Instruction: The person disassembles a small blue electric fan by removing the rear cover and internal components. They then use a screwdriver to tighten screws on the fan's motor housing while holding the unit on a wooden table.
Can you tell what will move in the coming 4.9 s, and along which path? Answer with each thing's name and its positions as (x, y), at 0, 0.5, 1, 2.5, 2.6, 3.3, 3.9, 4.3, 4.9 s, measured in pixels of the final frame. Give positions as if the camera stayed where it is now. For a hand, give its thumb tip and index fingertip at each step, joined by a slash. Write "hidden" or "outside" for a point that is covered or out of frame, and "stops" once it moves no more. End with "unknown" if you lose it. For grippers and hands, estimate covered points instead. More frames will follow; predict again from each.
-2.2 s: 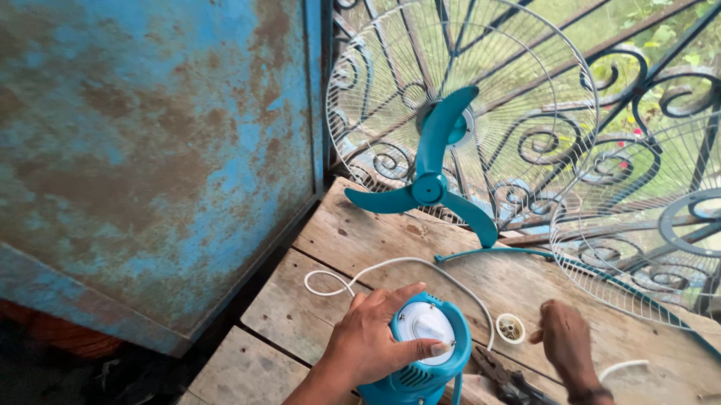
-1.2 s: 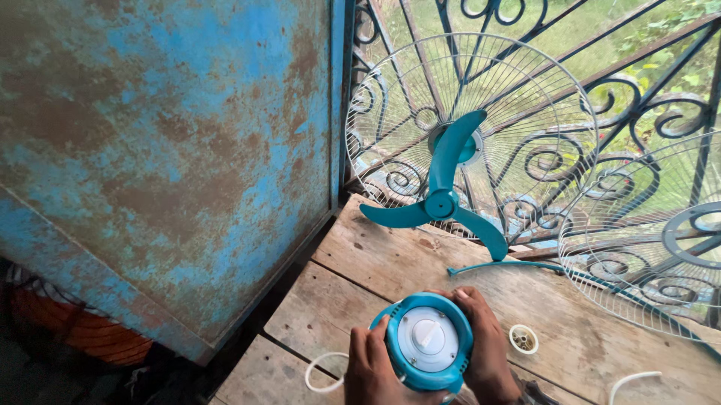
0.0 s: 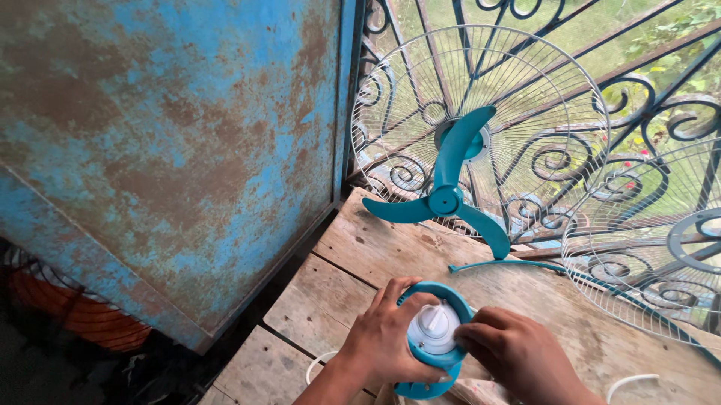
left hand: (440, 379)/(433, 299) (446, 379)/(440, 305) (447, 380)/(440, 307) (450, 380)/(442, 307) stops
right hand: (467, 350)/(459, 337) (474, 347)/(476, 346) (475, 345)/(477, 345) (481, 354)/(480, 342) (475, 355)/(481, 344) (478, 340)/(490, 342) (477, 353)/(472, 345) (477, 346)/(481, 340) (480, 352)/(478, 342)

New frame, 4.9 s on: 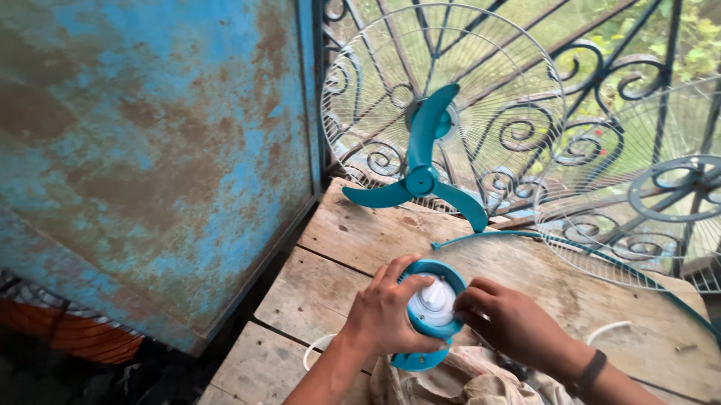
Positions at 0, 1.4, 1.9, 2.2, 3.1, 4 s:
beige patterned cloth: (467, 379) (513, 401) (539, 386) outside (469, 397) (460, 404)
left hand: (437, 346)/(427, 280) (434, 339)/(428, 272) (428, 336)/(424, 269) (426, 333)/(422, 267) (417, 337)/(426, 271) (413, 329)/(413, 266)
right hand: (461, 317)/(459, 308) (537, 376)/(520, 370) (537, 341)/(525, 322) (516, 358)/(501, 341) outside/(525, 387) outside

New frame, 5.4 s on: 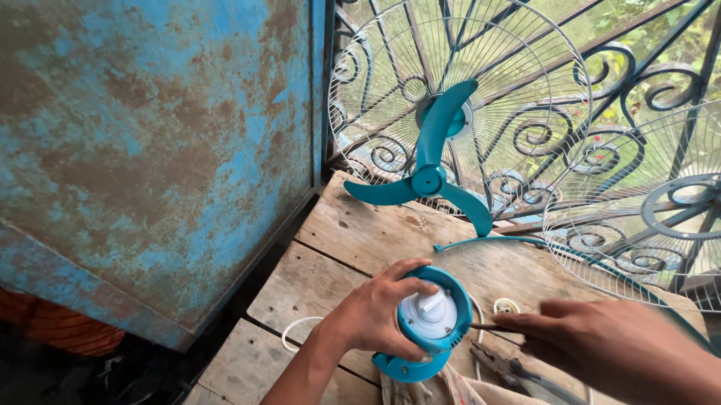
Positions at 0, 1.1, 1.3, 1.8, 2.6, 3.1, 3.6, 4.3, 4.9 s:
black-handled screwdriver: (498, 328) (485, 328) (483, 330) (466, 332) (492, 332) (490, 329) (488, 328) (505, 318) (496, 321)
left hand: (419, 361)/(433, 291) (413, 365)/(439, 298) (413, 363)/(438, 298) (413, 362)/(439, 297) (418, 369)/(447, 306) (416, 366)/(446, 304) (417, 363)/(443, 300) stops
right hand: (529, 353)/(501, 323) (527, 336)/(489, 321) (524, 337)/(488, 324) (513, 344)/(480, 313) (501, 341)/(491, 310) (498, 335)/(510, 323) (503, 339)/(524, 330) (518, 335)/(500, 309) (532, 342)/(496, 332)

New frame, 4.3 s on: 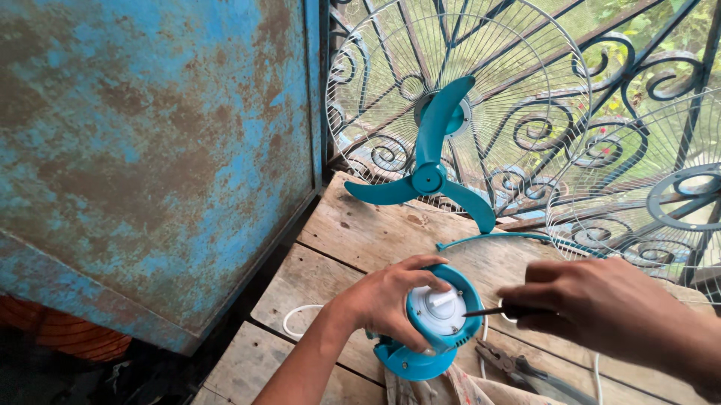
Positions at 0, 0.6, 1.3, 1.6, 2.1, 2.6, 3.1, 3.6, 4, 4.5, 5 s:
black-handled screwdriver: (507, 311) (498, 314) (495, 314) (488, 325) (493, 331) (487, 330) (486, 330) (487, 330) (491, 326) (510, 325) (505, 323)
left hand: (418, 354)/(444, 292) (413, 355)/(444, 292) (416, 356)/(446, 293) (418, 358)/(449, 296) (418, 360)/(450, 300) (420, 363)/(452, 305) (422, 360)/(453, 301) (421, 355)/(455, 297) stops
right hand: (520, 328)/(502, 302) (534, 334)/(498, 325) (534, 344)/(493, 322) (512, 343)/(498, 306) (511, 342)/(507, 323) (500, 341)/(509, 323) (500, 333)/(512, 324) (506, 345)/(507, 316) (502, 335)/(523, 322) (525, 342)/(521, 325) (521, 338)/(505, 318)

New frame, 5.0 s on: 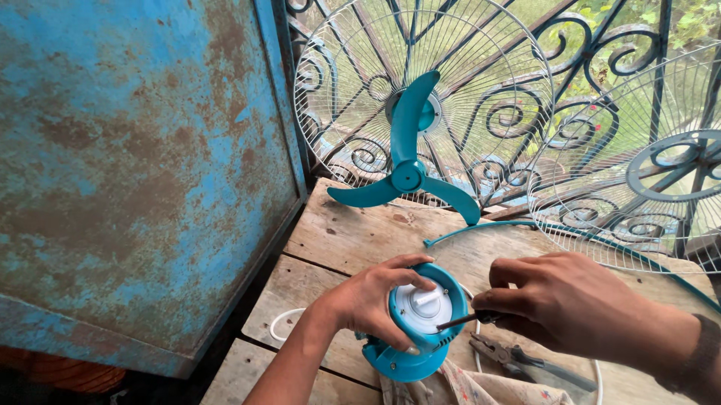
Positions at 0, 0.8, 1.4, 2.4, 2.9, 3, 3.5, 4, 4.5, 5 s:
black-handled screwdriver: (478, 316) (473, 314) (457, 317) (455, 324) (452, 326) (453, 321) (463, 318) (469, 319) (466, 321) (468, 314)
right hand: (493, 330)/(478, 311) (489, 325)/(470, 309) (492, 322)/(455, 315) (486, 326)/(451, 324) (465, 326)/(467, 314) (475, 321)/(474, 307) (471, 314)/(481, 305) (483, 329)/(497, 311) (475, 334)/(487, 306) (506, 312)/(462, 304)

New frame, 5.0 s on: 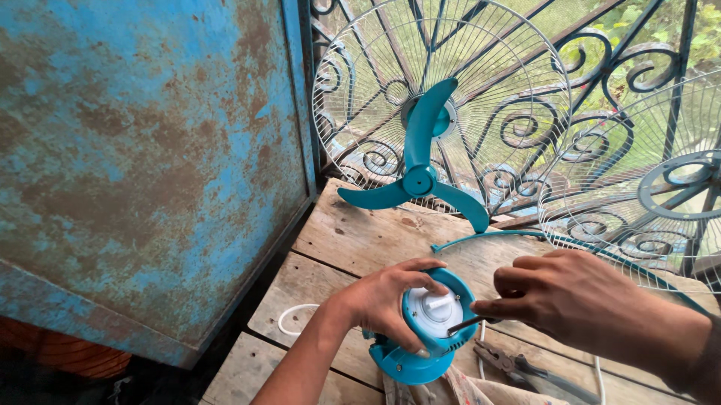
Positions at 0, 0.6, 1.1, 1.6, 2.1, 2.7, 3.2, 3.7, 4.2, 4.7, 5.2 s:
black-handled screwdriver: (480, 318) (471, 326) (467, 328) (468, 326) (478, 329) (474, 335) (474, 335) (472, 335) (469, 337) (491, 338) (488, 313)
right hand: (518, 318)/(474, 309) (500, 335)/(472, 325) (496, 334)/(476, 325) (501, 332)/(494, 318) (498, 346)/(478, 328) (499, 357)/(475, 335) (501, 355)/(473, 336) (506, 352)/(482, 334) (515, 353)/(490, 324) (491, 356)/(489, 331) (492, 336)/(480, 314)

